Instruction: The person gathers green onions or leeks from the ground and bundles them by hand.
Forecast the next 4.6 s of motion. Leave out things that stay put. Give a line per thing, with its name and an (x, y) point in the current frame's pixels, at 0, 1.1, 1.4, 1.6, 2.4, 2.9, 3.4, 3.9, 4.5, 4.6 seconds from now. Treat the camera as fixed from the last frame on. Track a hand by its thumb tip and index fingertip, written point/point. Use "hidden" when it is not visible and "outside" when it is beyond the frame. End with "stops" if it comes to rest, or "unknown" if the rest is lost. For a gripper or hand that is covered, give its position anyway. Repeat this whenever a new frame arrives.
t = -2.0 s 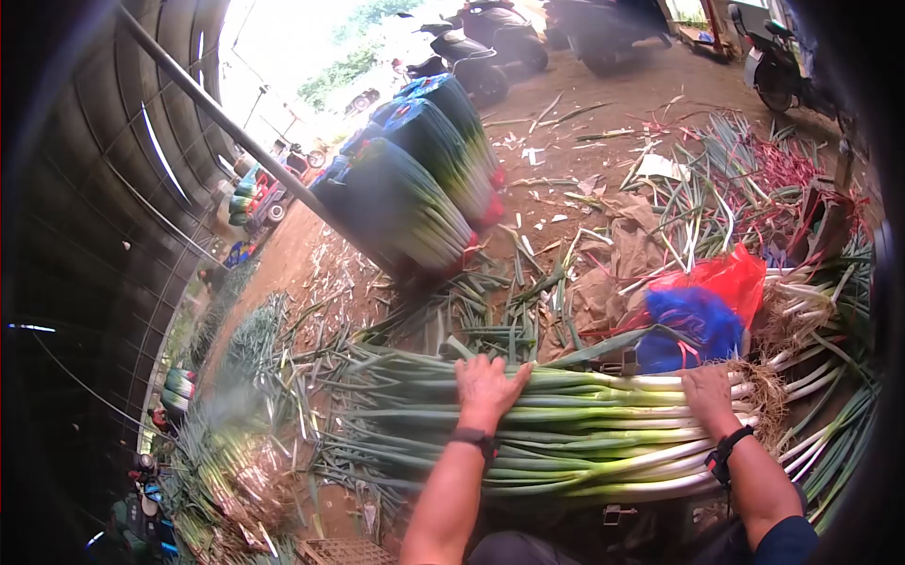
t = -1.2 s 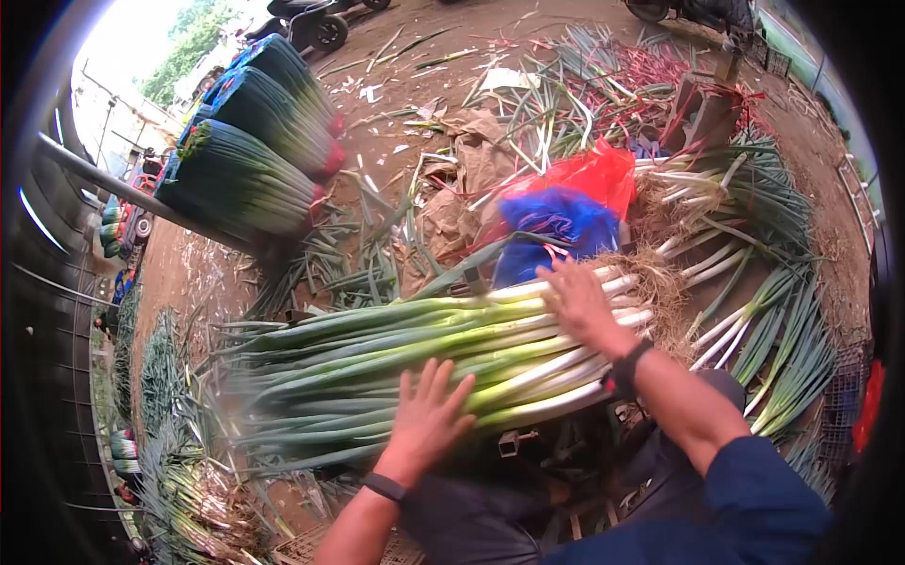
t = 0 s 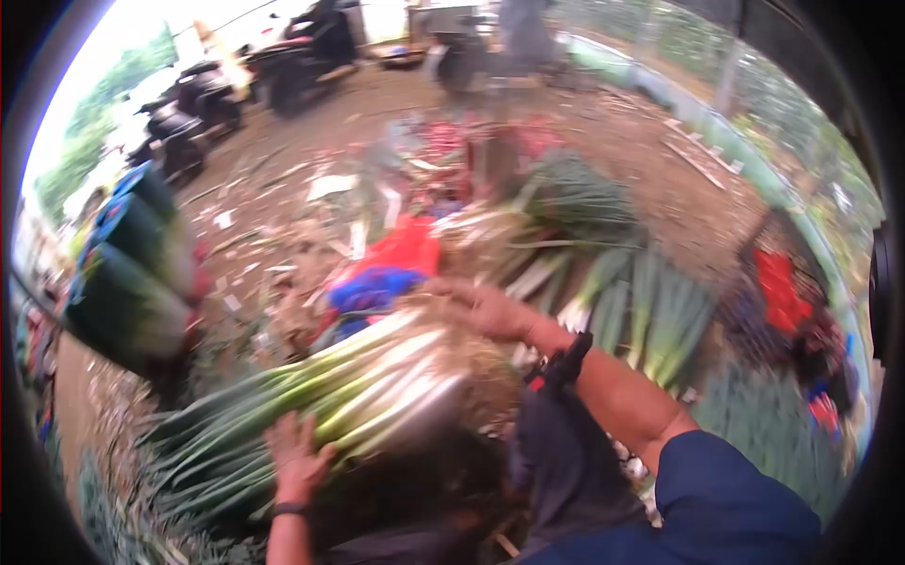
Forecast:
small bunch of green onions: hidden (658, 372) (662, 363) (672, 356) (732, 321) (438, 173) (234, 479) (298, 466) (313, 459) (310, 462)
right hand: (439, 315)/(429, 289) (610, 425)/(614, 431) (631, 411)/(644, 414) (653, 401)/(649, 400) (712, 324)/(702, 323) (568, 421)/(543, 380) (333, 446)/(315, 438) (419, 405)/(402, 403) (440, 403)/(421, 394) (440, 405)/(420, 393)

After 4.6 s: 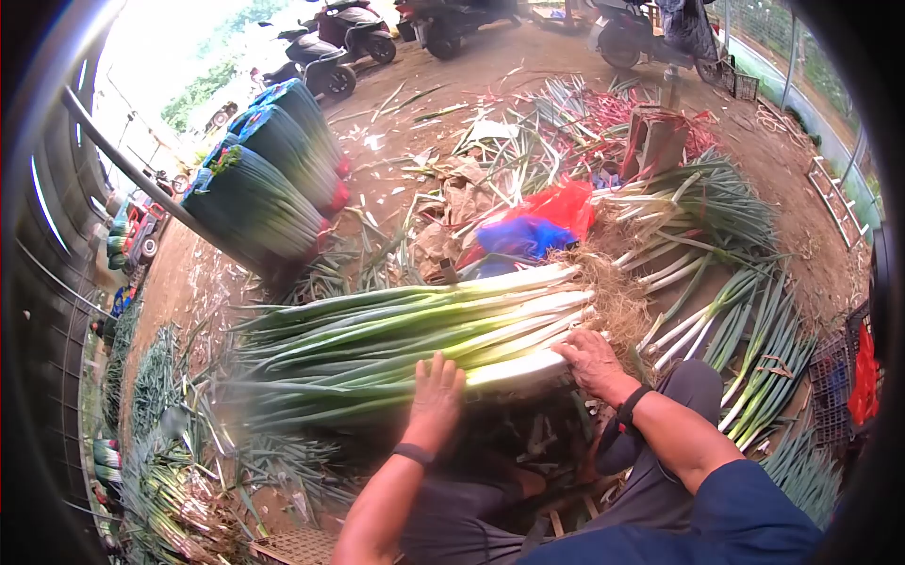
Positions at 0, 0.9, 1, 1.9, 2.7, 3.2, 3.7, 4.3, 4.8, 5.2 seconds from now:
small bunch of green onions: (424, 384) (457, 377) (457, 377) hidden hidden hidden hidden hidden hidden hidden
small bunch of green onions: hidden (762, 405) (762, 405) (762, 405) (747, 423) (767, 406) (790, 385) (827, 313) (416, 301) (426, 368)
left hand: (455, 391)/(459, 371) (456, 398)/(464, 369) (460, 397)/(466, 368) (472, 402)/(467, 373) (450, 406)/(456, 367) (459, 409)/(454, 365) (458, 405)/(453, 364) (473, 411)/(463, 368) (464, 403)/(465, 366) (471, 406)/(462, 383)
right hand: (569, 364)/(556, 347) (555, 368)/(556, 345) (555, 368)/(555, 344) (550, 326)/(553, 303) (699, 462)/(703, 462) (736, 439)/(727, 442) (759, 428)/(753, 414) (792, 332)/(788, 293) (548, 322)/(526, 287) (537, 346)/(518, 320)

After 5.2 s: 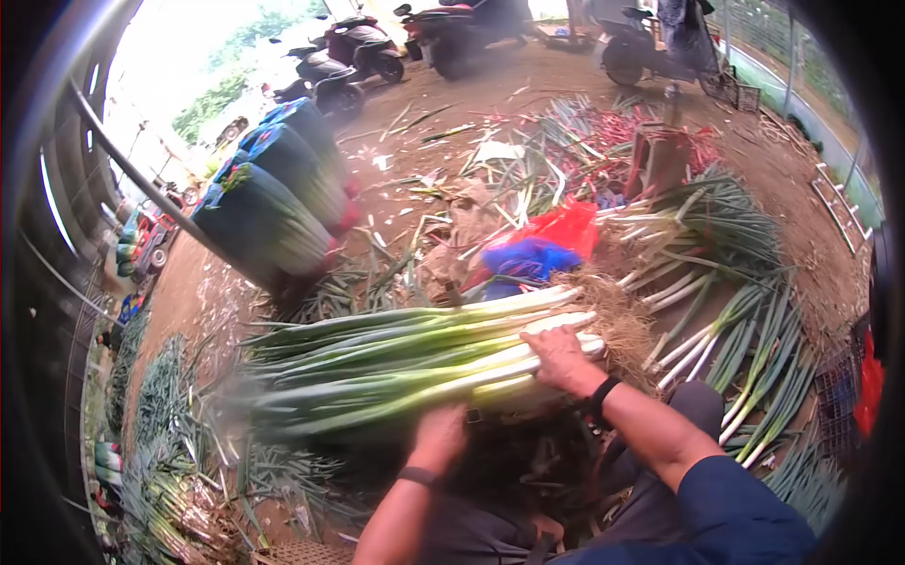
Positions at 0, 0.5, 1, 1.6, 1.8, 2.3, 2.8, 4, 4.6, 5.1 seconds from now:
small bunch of green onions: (428, 388) (444, 384) (420, 391) (452, 382) (452, 382) (452, 382) hidden hidden hidden hidden
small bunch of green onions: (767, 431) (767, 431) (767, 431) (767, 431) (767, 431) (767, 431) (767, 431) (769, 436) (793, 357) (623, 154)
left hand: (473, 426)/(465, 403) (478, 431)/(467, 393) (453, 403)/(450, 390) (457, 396)/(452, 370) (458, 398)/(452, 372) (468, 397)/(464, 372) (456, 399)/(452, 372) (466, 396)/(456, 367) (460, 399)/(458, 373) (467, 393)/(463, 367)
right hand: (538, 367)/(520, 343) (538, 366)/(525, 343) (531, 371)/(526, 354) (547, 366)/(547, 342) (561, 363)/(567, 339) (566, 363)/(569, 332) (724, 291)/(710, 272) (735, 481)/(748, 478) (802, 363)/(794, 360) (636, 262)/(632, 239)

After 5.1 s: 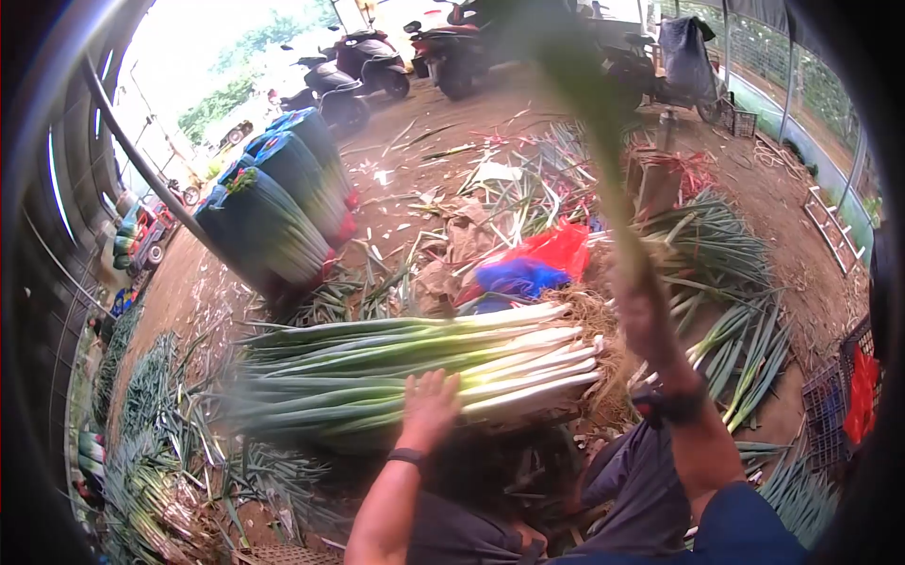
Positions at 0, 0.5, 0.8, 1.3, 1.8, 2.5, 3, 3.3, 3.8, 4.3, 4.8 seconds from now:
small bunch of green onions: (609, 177) (422, 386) (449, 361) (431, 361) (429, 369) hidden hidden hidden hidden hidden hidden
pair of green onions: (736, 408) (736, 408) (736, 408) (736, 408) (736, 408) (736, 408) (736, 408) (732, 417) (739, 409) (735, 407) (747, 377)
left hand: (457, 400)/(453, 375) (457, 398)/(443, 383) (450, 376)/(438, 401) (446, 365)/(437, 351) (447, 388)/(439, 362) stops
right hand: (617, 274)/(614, 253) (523, 356)/(508, 344) (525, 355)/(510, 333) (527, 357)/(517, 342) (521, 370)/(520, 344) (576, 326)/(567, 319) (716, 460)/(713, 465) (686, 471)/(684, 471) (718, 450)/(709, 453) (699, 440)/(698, 445) (731, 399)/(723, 395)

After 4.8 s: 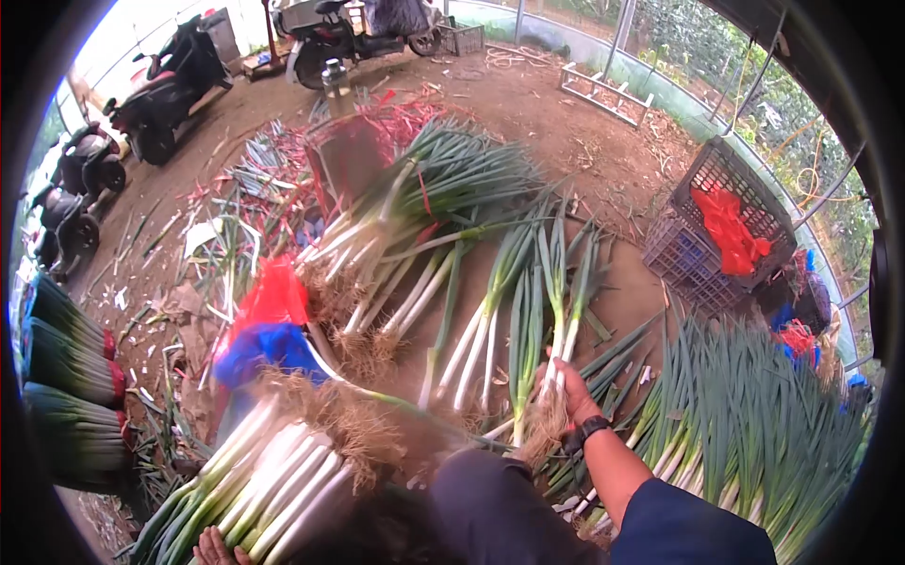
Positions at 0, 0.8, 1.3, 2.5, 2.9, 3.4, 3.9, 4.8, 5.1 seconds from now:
pair of green onions: (566, 314) (85, 128) (198, 525) (193, 524) (193, 521) (197, 523) hidden hidden hidden
single thick green onion: (522, 381) hidden hidden hidden hidden hidden hidden (533, 369) (596, 266)
left hand: (239, 547)/(214, 529) (241, 548)/(213, 531) (244, 552)/(232, 539) (208, 547)/(215, 550) (214, 525)/(192, 505) (229, 538)/(205, 515) (226, 536)/(204, 515) stops
right hand: (558, 358)/(544, 355) (153, 466)/(131, 394) (250, 468)/(238, 467) (247, 472)/(244, 447) (261, 481)/(252, 458) (266, 481)/(253, 459) (321, 338)/(318, 327) (520, 392)/(524, 385) (558, 296)/(562, 282)

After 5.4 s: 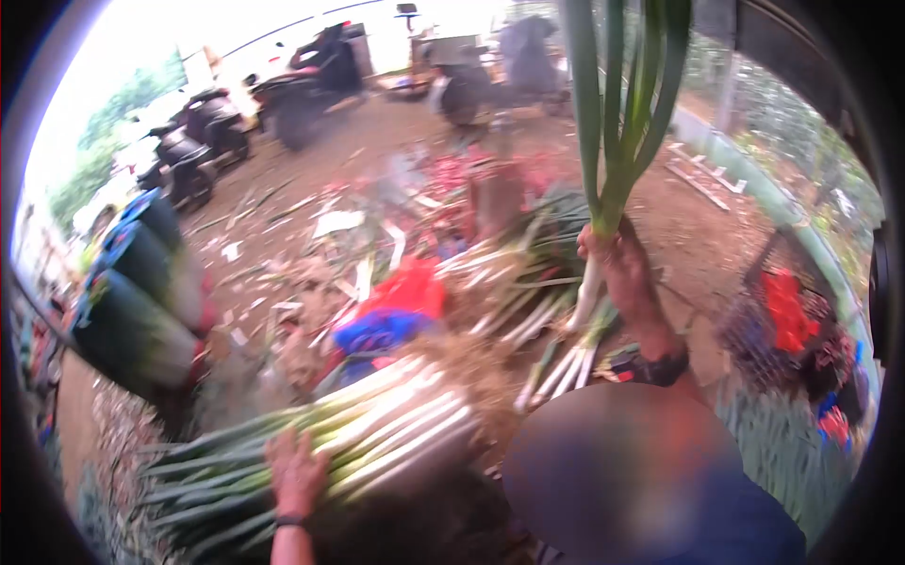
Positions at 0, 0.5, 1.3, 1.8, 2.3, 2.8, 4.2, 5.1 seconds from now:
single thick green onion: (611, 205) (286, 436) (294, 432) (302, 418) (301, 416) hidden hidden hidden
left hand: (325, 456)/(306, 435) (329, 453)/(307, 433) (324, 457)/(307, 446) (324, 445)/(297, 419) (324, 444)/(297, 419) (322, 442)/(296, 417) (331, 448)/(306, 424) unknown
right hand: (589, 236)/(589, 220) (309, 434)/(294, 421) (371, 397)/(372, 391) (393, 387)/(389, 377) (438, 345)/(434, 345) (377, 421)/(355, 393) (390, 401)/(390, 386) (565, 396)/(567, 397)

